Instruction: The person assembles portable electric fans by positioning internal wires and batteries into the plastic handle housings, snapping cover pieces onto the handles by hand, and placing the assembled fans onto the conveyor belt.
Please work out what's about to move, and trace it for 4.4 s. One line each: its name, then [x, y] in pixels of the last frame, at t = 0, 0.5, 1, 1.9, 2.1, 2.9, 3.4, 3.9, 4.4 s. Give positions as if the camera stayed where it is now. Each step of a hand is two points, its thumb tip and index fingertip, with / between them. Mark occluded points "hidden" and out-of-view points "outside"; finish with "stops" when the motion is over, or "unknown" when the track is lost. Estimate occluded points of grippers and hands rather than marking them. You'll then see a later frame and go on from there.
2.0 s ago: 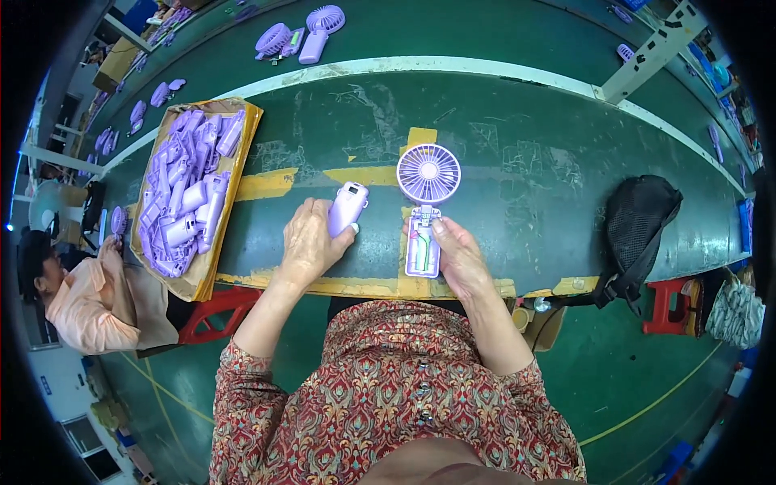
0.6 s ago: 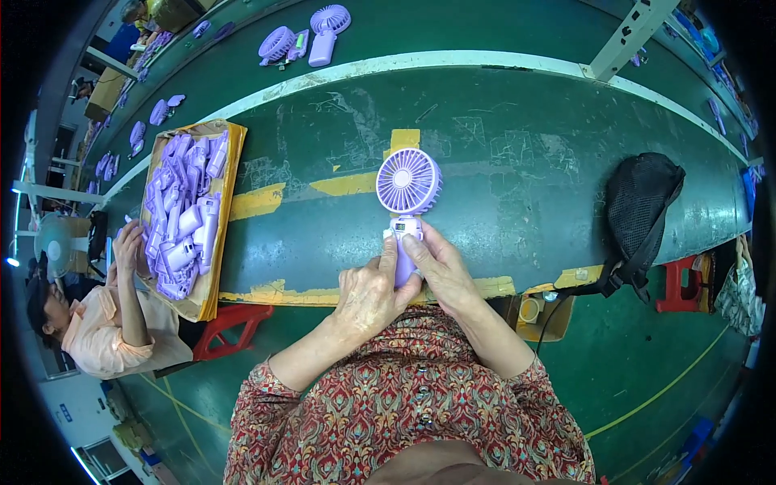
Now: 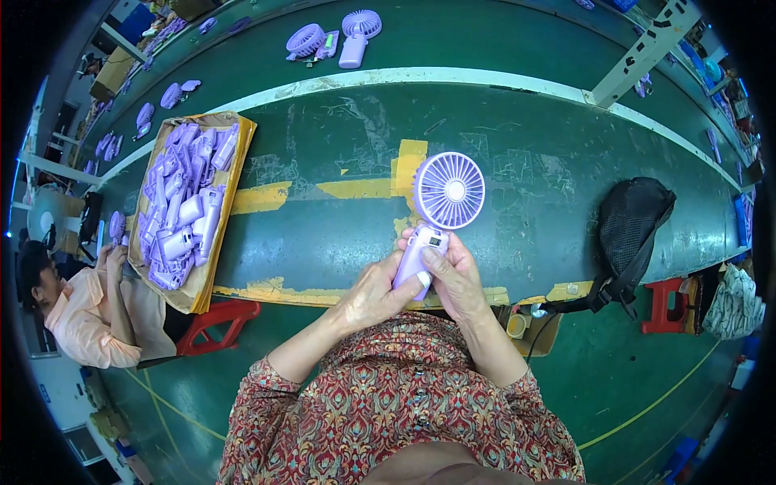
purple handheld fan: [438, 223] [435, 217] [297, 84] [284, 19] stops
purple handle cover: [421, 261] [418, 255] [280, 110] [281, 35] stops
purple handheld fan: [310, 42] [310, 42] [310, 42] [310, 42] [310, 42] [353, 31] [324, 198] [329, 237] [289, 255]
left hand: [425, 278]/[412, 270] [421, 272]/[416, 269] [301, 123]/[290, 122] [319, 90]/[308, 78] [320, 90]/[308, 80] [384, 81]/[379, 74] [364, 248]/[370, 228] [375, 199]/[363, 170] [334, 210]/[328, 191]
right hand: [426, 251]/[420, 225] [426, 240]/[422, 219] [410, 168]/[406, 168] [409, 166]/[404, 164] [408, 165]/[403, 164] [415, 163]/[409, 159] [405, 187]/[395, 172] [406, 228]/[409, 204] [396, 243]/[373, 204]

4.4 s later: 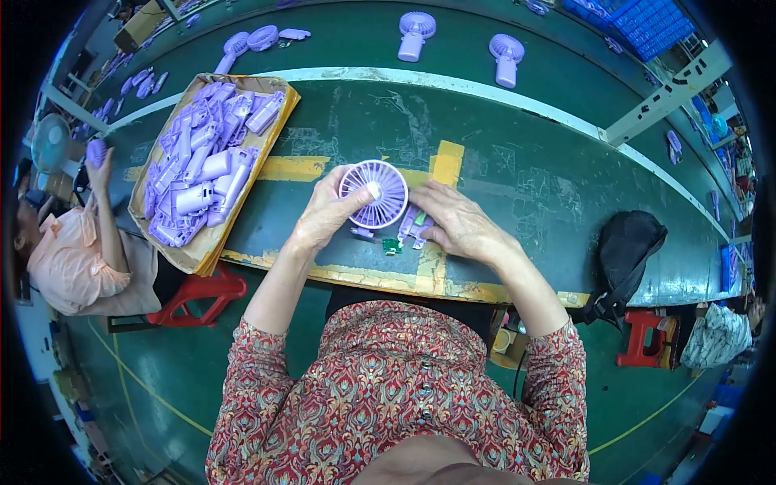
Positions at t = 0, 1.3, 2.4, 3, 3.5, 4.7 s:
purple handheld fan: [384, 205] [434, 211] [459, 207] [464, 210] [465, 210] [462, 205]
left hand: [379, 190]/[368, 173] [403, 193]/[391, 178] [427, 250]/[427, 237] [412, 245]/[413, 235] [420, 242]/[417, 236] [418, 257]/[438, 238]
right hand: [426, 234]/[412, 193] [420, 252]/[407, 251] [437, 232]/[427, 238] [452, 227]/[430, 232] [449, 229]/[430, 235] [434, 254]/[424, 237]

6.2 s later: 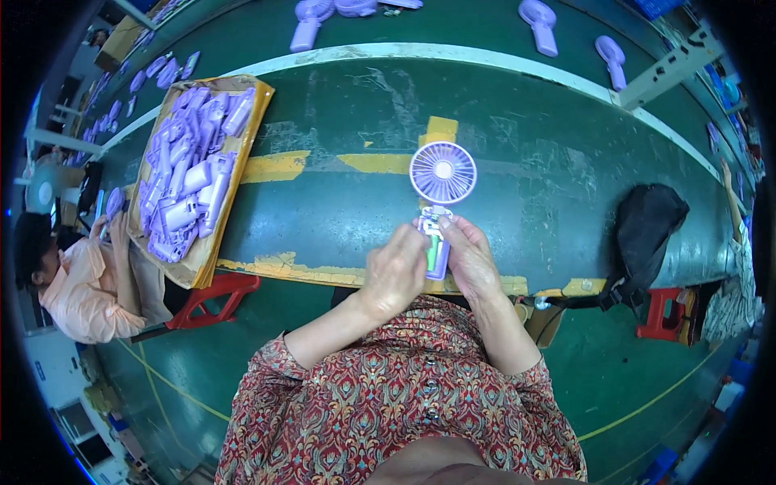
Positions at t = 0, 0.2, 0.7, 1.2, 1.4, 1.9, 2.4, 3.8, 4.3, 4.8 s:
left hand: [420, 251]/[423, 243] [425, 260]/[431, 249] [232, 201]/[205, 157] [239, 146]/[223, 127] [237, 142]/[232, 135] [236, 118]/[234, 111] [401, 181]/[395, 166] [401, 183]/[392, 169] stops

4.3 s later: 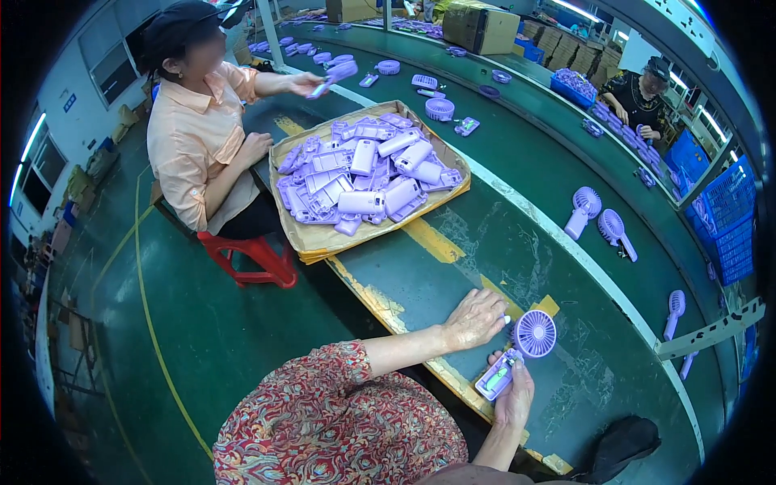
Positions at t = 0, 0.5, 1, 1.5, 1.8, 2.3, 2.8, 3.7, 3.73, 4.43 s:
purple handheld fan: [521, 352] [521, 347] [521, 354] [538, 347] [538, 349] [538, 353] [543, 355] [554, 358] stops
purple handle cover: hidden hidden hidden [514, 324] [507, 330] [517, 345] [499, 336] [544, 376] [543, 375] [536, 376]
left hand: [503, 320]/[504, 307] [501, 320]/[504, 304] [499, 324]/[503, 308] [469, 333]/[480, 306] [461, 333]/[468, 307] [466, 344]/[485, 326] [446, 342]/[451, 313] [482, 383]/[490, 350] [481, 383]/[489, 351] [482, 386]/[480, 363]

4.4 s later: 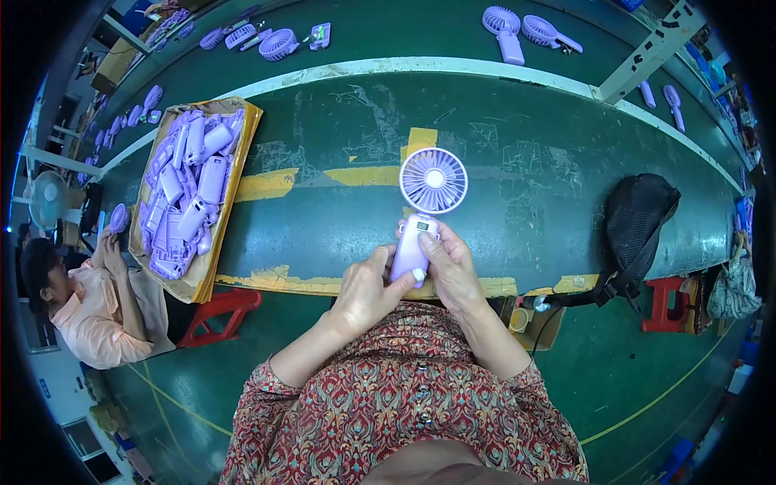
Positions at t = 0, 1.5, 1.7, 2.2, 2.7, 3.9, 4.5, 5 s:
purple handheld fan: [426, 213] [434, 7] stops
purple handle cover: [413, 250] [423, 18] stops
purple handheld fan: [289, 42] [289, 42] [328, 25] outside [404, 141] [402, 229] [412, 222] [422, 219]
left hand: [413, 275]/[396, 252] [374, 22]/[349, 12] [320, 37]/[288, 47] [339, 8]/[328, 10] [366, 108]/[381, 100] [390, 194]/[395, 175] [400, 203]/[379, 170] [405, 238]/[401, 235]
right hand: [424, 235]/[412, 218] [426, 164]/[422, 159] [421, 166]/[418, 161] [426, 160]/[423, 153] [429, 204]/[404, 194] [418, 256]/[404, 248] [424, 241]/[412, 240] [428, 231]/[417, 239]

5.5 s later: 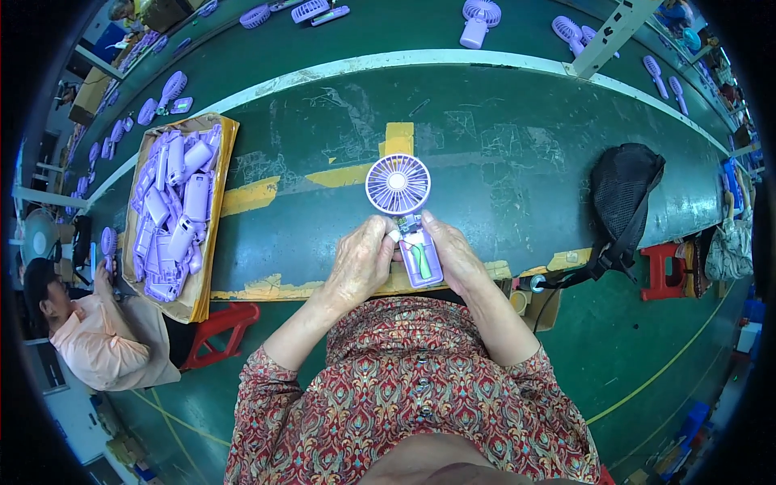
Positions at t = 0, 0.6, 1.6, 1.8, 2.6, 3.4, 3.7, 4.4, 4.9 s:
purple handle cover: hidden hidden hidden hidden hidden [158, 206] [156, 205] [341, 217] [379, 241]
left hand: [390, 237]/[388, 233] [393, 235]/[390, 232] [397, 257]/[410, 230] [402, 252]/[417, 231] [309, 224]/[312, 204] [203, 158]/[202, 148] [181, 176]/[171, 172] [333, 242]/[312, 199] [384, 263]/[356, 235]
right hand: [428, 211]/[403, 224] [423, 221]/[404, 226] [410, 242]/[399, 228] [412, 243]/[401, 228] [417, 220]/[399, 221] [425, 218]/[407, 219] [423, 220]/[406, 219] [414, 217]/[397, 212] [419, 231]/[401, 213]

